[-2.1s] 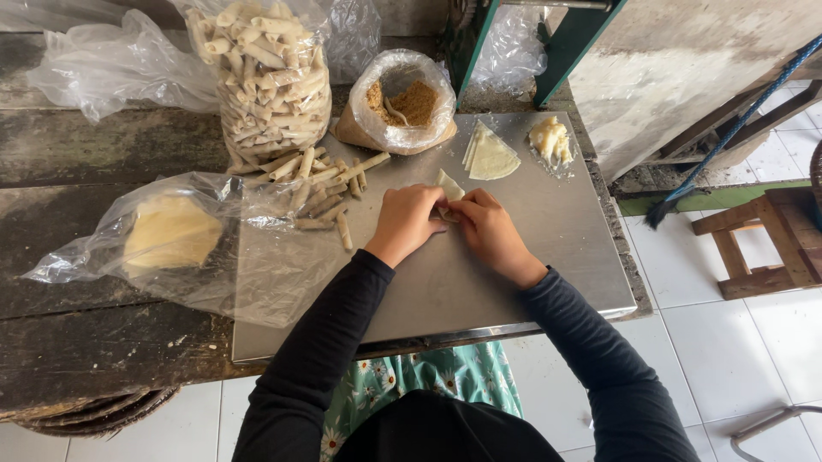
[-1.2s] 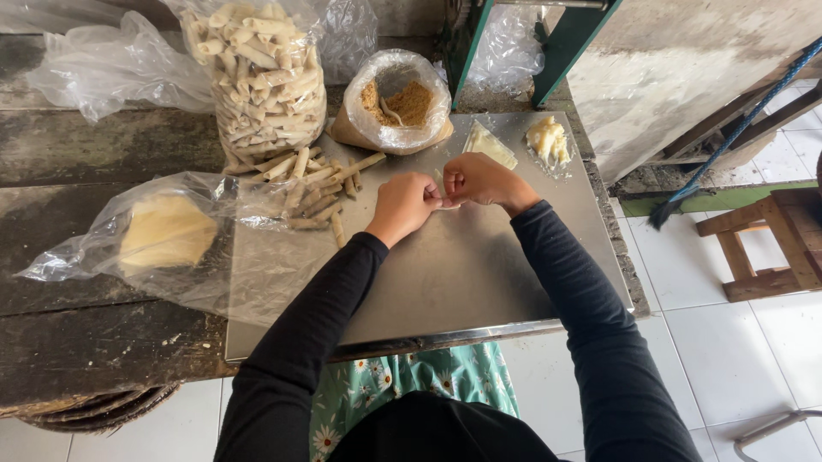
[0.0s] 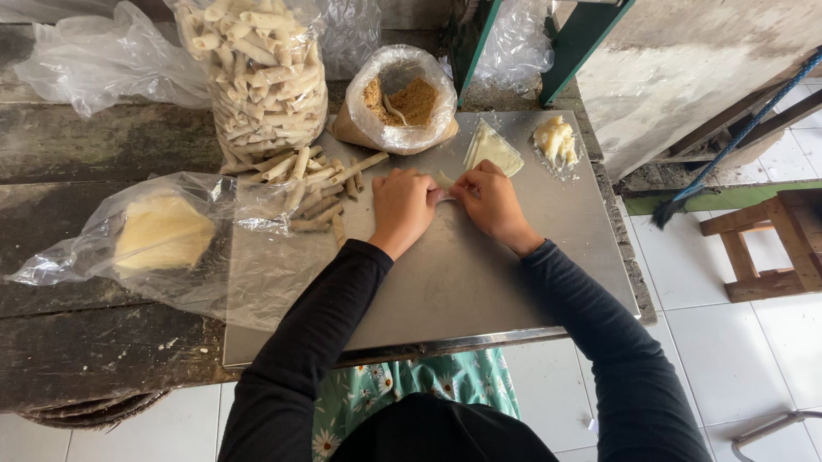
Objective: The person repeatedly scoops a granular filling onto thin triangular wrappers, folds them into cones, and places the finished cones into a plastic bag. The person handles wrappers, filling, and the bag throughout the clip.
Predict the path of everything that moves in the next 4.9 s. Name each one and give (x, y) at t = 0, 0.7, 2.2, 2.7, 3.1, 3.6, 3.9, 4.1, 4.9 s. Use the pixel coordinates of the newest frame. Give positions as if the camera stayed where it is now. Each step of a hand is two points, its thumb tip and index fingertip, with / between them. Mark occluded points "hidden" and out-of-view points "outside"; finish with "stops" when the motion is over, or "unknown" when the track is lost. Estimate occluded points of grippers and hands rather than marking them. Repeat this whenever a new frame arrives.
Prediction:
thin triangular pastry wrapper: (444, 193) (442, 203) hidden (369, 209) (356, 195) (337, 177) (324, 163) (317, 156) hidden
thin triangular pastry wrapper: (496, 150) (496, 150) (496, 150) (511, 152) (511, 143) (505, 140) (515, 149) (534, 140) (433, 201)
left hand: (440, 191)/(433, 194) (437, 198)/(431, 199) (296, 160)/(275, 177) (477, 186)/(482, 179) (472, 187)/(467, 172) (391, 236)/(388, 220) (370, 211)/(372, 209) (321, 153)/(315, 158) (434, 213)/(408, 206)
right hand: (452, 191)/(457, 187) (451, 195)/(451, 191) (481, 163)/(481, 160) (516, 138)/(516, 136) (484, 182)/(486, 172) (477, 173)/(483, 168) (515, 132)/(514, 135) (533, 121)/(532, 124) (410, 125)/(393, 115)

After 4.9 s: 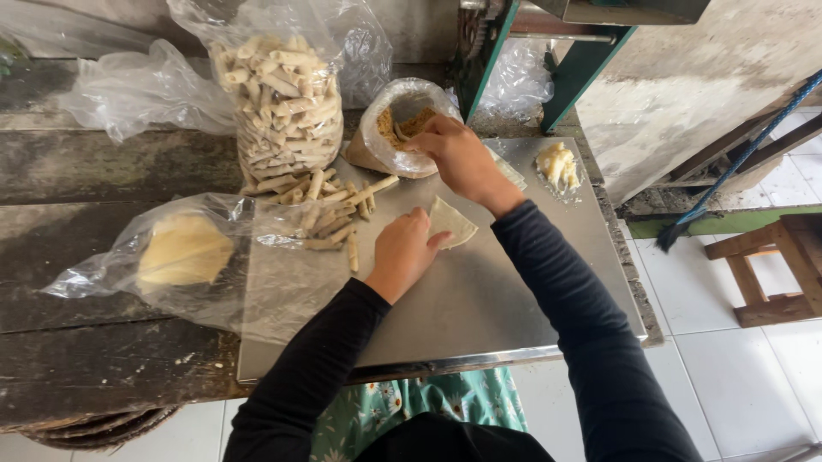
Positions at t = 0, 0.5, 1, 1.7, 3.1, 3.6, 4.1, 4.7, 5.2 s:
small pale plastic spoon: (402, 135) (406, 131) (407, 129) (463, 146) (448, 139) (422, 143) stops
left hand: (448, 235)/(423, 228) (432, 227)/(423, 224) (439, 232)/(427, 227) (432, 239)/(426, 225) (432, 230)/(430, 221) (443, 235)/(438, 234) (444, 237)/(438, 235) (440, 248)/(436, 240) (436, 226)/(433, 226)
right hand: (427, 153)/(411, 144) (415, 122)/(413, 117) (423, 116)/(416, 116) (506, 139)/(492, 141) (476, 156)/(468, 139) (465, 233)/(477, 223) (458, 238)/(463, 226) (447, 252)/(442, 235) (443, 231)/(447, 227)

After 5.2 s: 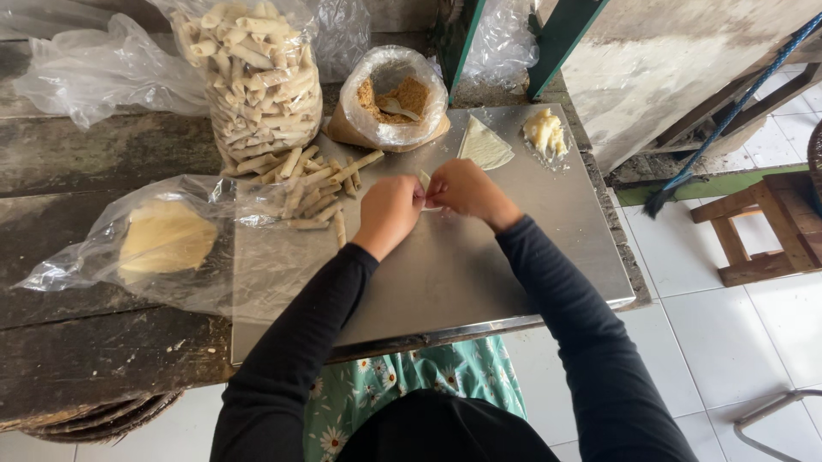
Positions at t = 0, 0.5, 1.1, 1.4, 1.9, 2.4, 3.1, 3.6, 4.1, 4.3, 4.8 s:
thin triangular pastry wrapper: (426, 193) (423, 186) (427, 193) (427, 191) (425, 188) (427, 198) (426, 177) (322, 184) (204, 192) stops
thin triangular pastry wrapper: (484, 145) (484, 145) (484, 145) (484, 145) (484, 145) (484, 145) (484, 145) (478, 129) (516, 124) (535, 127) (551, 127)
left hand: (422, 197)/(419, 197) (418, 206)/(415, 207) (428, 208)/(419, 204) (424, 195)/(413, 196) (415, 191)/(414, 191) (420, 196)/(409, 196) (422, 185)/(420, 174) (328, 142)/(317, 158) (440, 164)/(431, 160) (477, 157)/(463, 141) (469, 161)/(463, 150)
right hand: (429, 203)/(433, 198) (432, 208)/(434, 198) (433, 204)/(437, 196) (433, 192)/(437, 187) (436, 192)/(432, 185) (438, 198)/(437, 193) (470, 162)/(451, 139) (470, 165)/(470, 162) (534, 112)/(534, 110) (547, 106)/(547, 106) (552, 104)/(553, 103)

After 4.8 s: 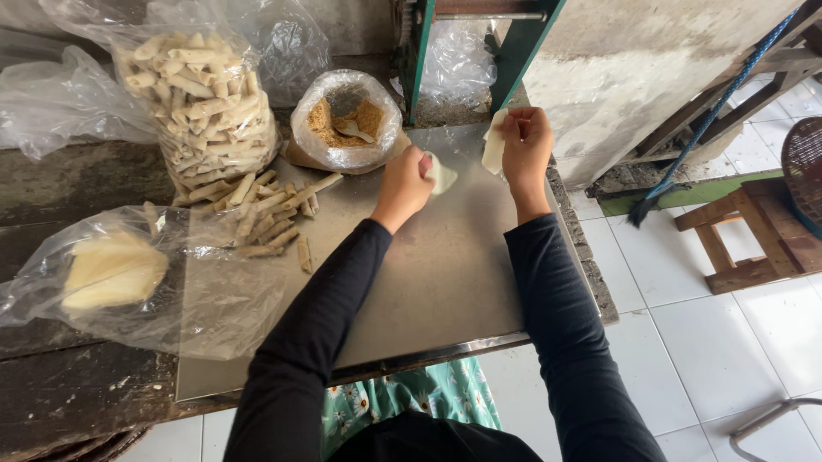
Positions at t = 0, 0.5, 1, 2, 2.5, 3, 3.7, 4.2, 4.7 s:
small pale plastic spoon: (355, 131) (355, 131) (348, 124) (344, 120) (382, 126) (398, 220) (411, 197) (341, 130) (341, 130)
thin triangular pastry wrapper: (439, 175) (395, 229) (379, 221) (375, 224) (380, 224) stops
thin triangular pastry wrapper: (495, 142) (369, 218) stops
left hand: (429, 175)/(422, 165) (374, 219)/(370, 211) (366, 216)/(356, 219) (357, 219)/(353, 217) (359, 226)/(356, 220) (360, 225)/(358, 215) (358, 223)/(359, 212) (376, 229)/(362, 211) (378, 228)/(367, 226)
right hand: (507, 117)/(508, 116) (415, 186)/(416, 180) (362, 127)/(368, 120) (364, 110)/(363, 113) (412, 120)/(404, 124) (428, 220)/(417, 212) (444, 215)/(430, 202) (382, 160)/(387, 144) (408, 226)/(415, 222)

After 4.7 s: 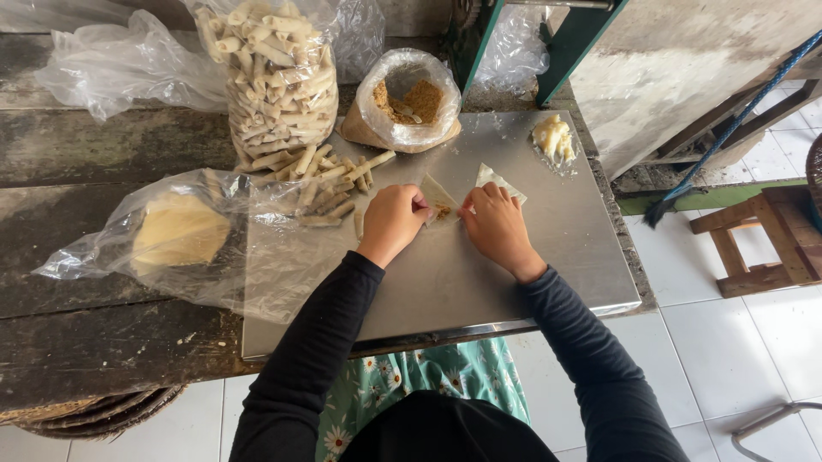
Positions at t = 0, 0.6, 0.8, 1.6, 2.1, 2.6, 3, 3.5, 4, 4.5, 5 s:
thin triangular pastry wrapper: (439, 201) (433, 200) (432, 198) (431, 196) (432, 196) (432, 198) (430, 200) (431, 201) (433, 194) (433, 198) (427, 184)
left hand: (432, 212)/(421, 209) (432, 211)/(421, 207) (431, 210)/(421, 207) (433, 211)/(423, 204) (428, 214)/(422, 213) (432, 204)/(421, 203) (427, 201)/(421, 202) (427, 203)/(423, 201) (425, 193)/(422, 193) (424, 197)/(417, 196) (423, 192)/(422, 182)
right hand: (461, 212)/(467, 208) (446, 215)/(448, 201) (443, 219)/(437, 206) (436, 210)/(435, 205) (441, 211)/(439, 206) (435, 205)/(443, 199) (439, 204)/(445, 200) (441, 207)/(442, 199) (439, 196)/(441, 188) (444, 195)/(441, 191) (457, 194)/(432, 167)

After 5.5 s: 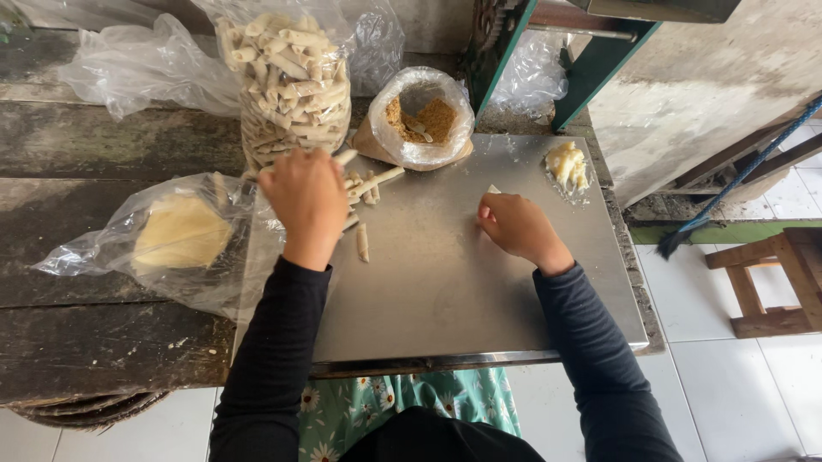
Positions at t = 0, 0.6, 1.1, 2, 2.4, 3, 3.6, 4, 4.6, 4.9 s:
small pale plastic spoon: (417, 130) (414, 124) (405, 115) (469, 175) (464, 229) (477, 235) (468, 146) (423, 134) stops
thin triangular pastry wrapper: (493, 194) (450, 215) (452, 210) (450, 221) (451, 222) (452, 222) (452, 221) (455, 221) (455, 220) (450, 215)
left hand: (342, 160)/(330, 170) (439, 229)/(422, 220) (443, 226)/(436, 224) (427, 225)/(424, 216) (428, 226)/(424, 216) (432, 224)/(428, 216) (431, 225)/(430, 215) (440, 232)/(438, 230) (445, 235)/(441, 234) (446, 239)/(442, 235)
right hand: (477, 217)/(480, 216) (418, 132)/(428, 126) (415, 105)/(413, 106) (510, 163)/(497, 165) (492, 242)/(486, 232) (508, 268)/(501, 252) (493, 184)/(485, 171) (470, 196)/(473, 186) (471, 231)/(478, 224) (458, 239)/(453, 226)

